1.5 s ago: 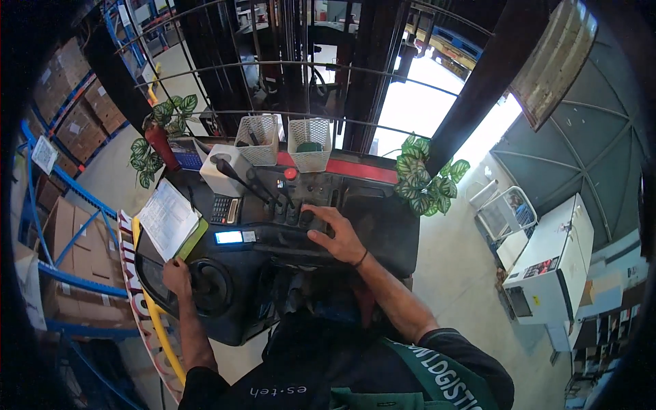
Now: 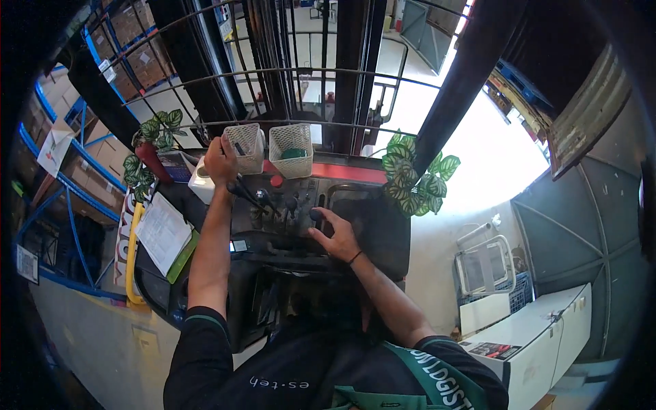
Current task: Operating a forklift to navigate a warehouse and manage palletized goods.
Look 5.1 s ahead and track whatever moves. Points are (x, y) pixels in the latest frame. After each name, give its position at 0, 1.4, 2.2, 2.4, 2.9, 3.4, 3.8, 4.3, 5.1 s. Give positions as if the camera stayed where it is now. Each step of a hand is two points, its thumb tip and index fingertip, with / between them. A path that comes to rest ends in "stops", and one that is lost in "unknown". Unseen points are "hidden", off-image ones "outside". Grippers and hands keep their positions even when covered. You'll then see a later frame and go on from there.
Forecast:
black steering wheel with knob: hidden hidden (208, 313) (209, 321) (224, 323) (221, 326) (213, 326) stops
long black control lever: (234, 187) (211, 199) (215, 207) stops
black reach forklift: (287, 225) (270, 231) (260, 244) (261, 248) (266, 245) (271, 245) (270, 245) (271, 245) (270, 236)
left hand: (226, 134)/(225, 146) (204, 162)/(205, 166) (201, 320)/(191, 325) (249, 329)/(236, 326) (202, 332)/(183, 321) (183, 310)/(167, 300) (233, 321)/(210, 311) (181, 290)/(169, 286) (173, 301)/(171, 305)
right hand: (312, 230)/(317, 209) (320, 220)/(309, 212) (332, 229)/(342, 192) (335, 230)/(343, 195) (345, 228)/(359, 187) (329, 221)/(348, 193) (328, 215)/(352, 190) (326, 212)/(351, 185) (321, 208)/(342, 179)

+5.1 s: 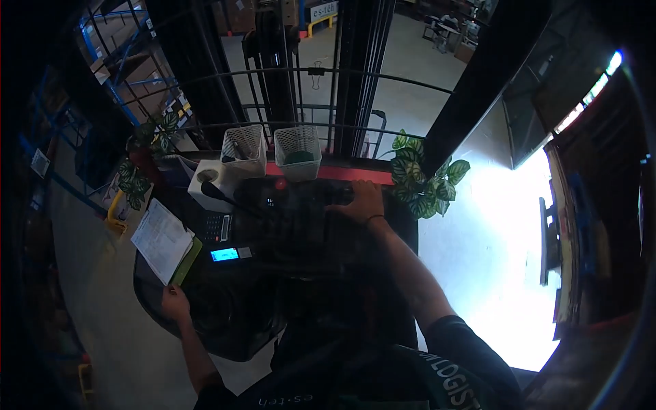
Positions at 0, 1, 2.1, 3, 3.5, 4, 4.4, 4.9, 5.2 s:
black steering wheel with knob: (208, 313) (215, 309) (207, 300) (217, 296) (221, 287) (228, 274) (249, 258) (250, 253) (273, 235)
black reach forklift: (275, 232) (279, 234) (269, 215) (274, 209) (272, 200) (276, 189) (293, 169) (296, 161) (311, 144)
left hand: (173, 284)/(171, 287) (179, 282)/(178, 285) (174, 295)/(176, 302) (186, 250)/(191, 262) (207, 241)/(210, 253) (247, 244)/(246, 254) (253, 268)/(257, 281) (239, 261)/(240, 273) (261, 246)/(263, 257)
right hand: (327, 211)/(351, 184) (334, 219)/(353, 184) (317, 189)/(333, 160) (320, 182)/(338, 158) (317, 171)/(333, 150) (316, 158)/(331, 137) (333, 146)/(343, 128) (333, 135)/(342, 120) (345, 116)/(349, 103)

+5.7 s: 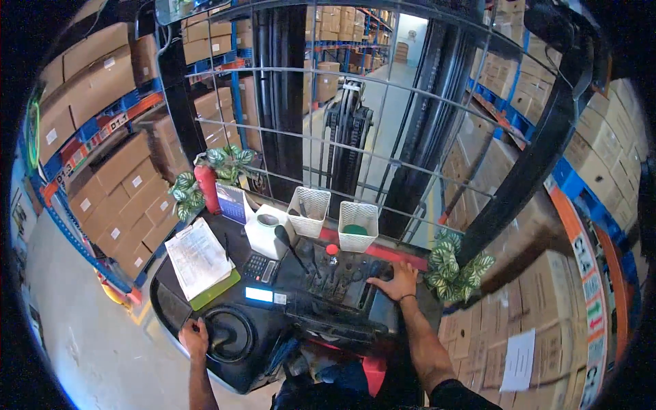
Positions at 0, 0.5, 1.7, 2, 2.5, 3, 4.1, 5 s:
black steering wheel with knob: (226, 334) (226, 316) (217, 334) (221, 339) (220, 343) (221, 334) (216, 342) (222, 342)
black reach forklift: (310, 289) (308, 270) (306, 289) (309, 295) (312, 297) (310, 291) (307, 299) (313, 299)
left hand: (199, 320)/(197, 328) (198, 289)/(197, 299) (187, 307)/(185, 316) (189, 311)/(187, 320) (193, 312)/(191, 319) (192, 307)/(190, 313) (186, 325)/(185, 334) (192, 320)/(191, 328)
right hand: (369, 282)/(393, 265) (365, 266)/(387, 252) (369, 277)/(393, 260) (373, 285)/(397, 264) (374, 287)/(399, 267) (371, 280)/(395, 264) (372, 286)/(394, 271) (373, 286)/(395, 267)

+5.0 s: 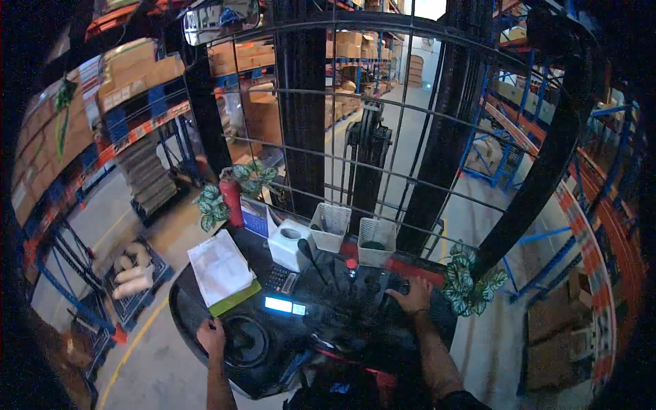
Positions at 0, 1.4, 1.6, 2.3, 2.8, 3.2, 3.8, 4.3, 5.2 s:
black steering wheel with knob: (242, 340) (289, 322) (278, 325) (298, 308) (258, 302) (236, 336) (208, 383) (231, 409) outside
black reach forklift: (330, 303) (374, 272) (366, 275) (371, 254) (332, 258) (302, 283) (284, 346) (397, 302) (374, 331)
left hand: (215, 318)/(212, 326) (258, 318)/(259, 329) (250, 324)/(251, 335) (323, 305)/(315, 309) (307, 309)/(291, 297) (237, 338)/(234, 343) (194, 340)/(185, 339) (190, 332)/(179, 348) (175, 386)/(171, 399)
right hand: (386, 293)/(406, 277) (418, 274)/(422, 252) (413, 279)/(416, 255) (413, 259)/(410, 235) (383, 261)/(382, 236) (361, 309)/(367, 283) (357, 370)/(371, 322) (495, 280)/(493, 230) (487, 273)/(496, 243)

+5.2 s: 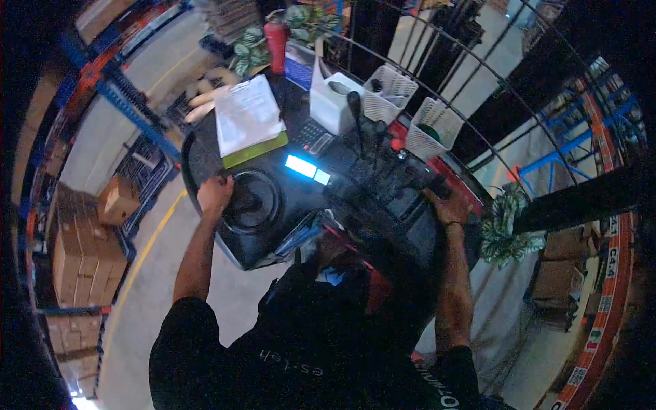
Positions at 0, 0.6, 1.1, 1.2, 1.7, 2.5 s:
black steering wheel with knob: (249, 201) (255, 207) (267, 200) (259, 204) (264, 199) (272, 193)
black reach forklift: (354, 176) (365, 184) (377, 181) (372, 182) (384, 183) (397, 177)
left hand: (236, 176)/(227, 185) (305, 215)/(290, 218) (259, 157)/(246, 162) (252, 163)/(239, 167) (249, 194)/(240, 201) (261, 153)/(248, 165)
right hand: (424, 191)/(452, 184) (431, 203)/(462, 192) (439, 198)/(470, 190) (439, 198)/(470, 188) (440, 201)/(470, 188) (450, 194)/(479, 184)

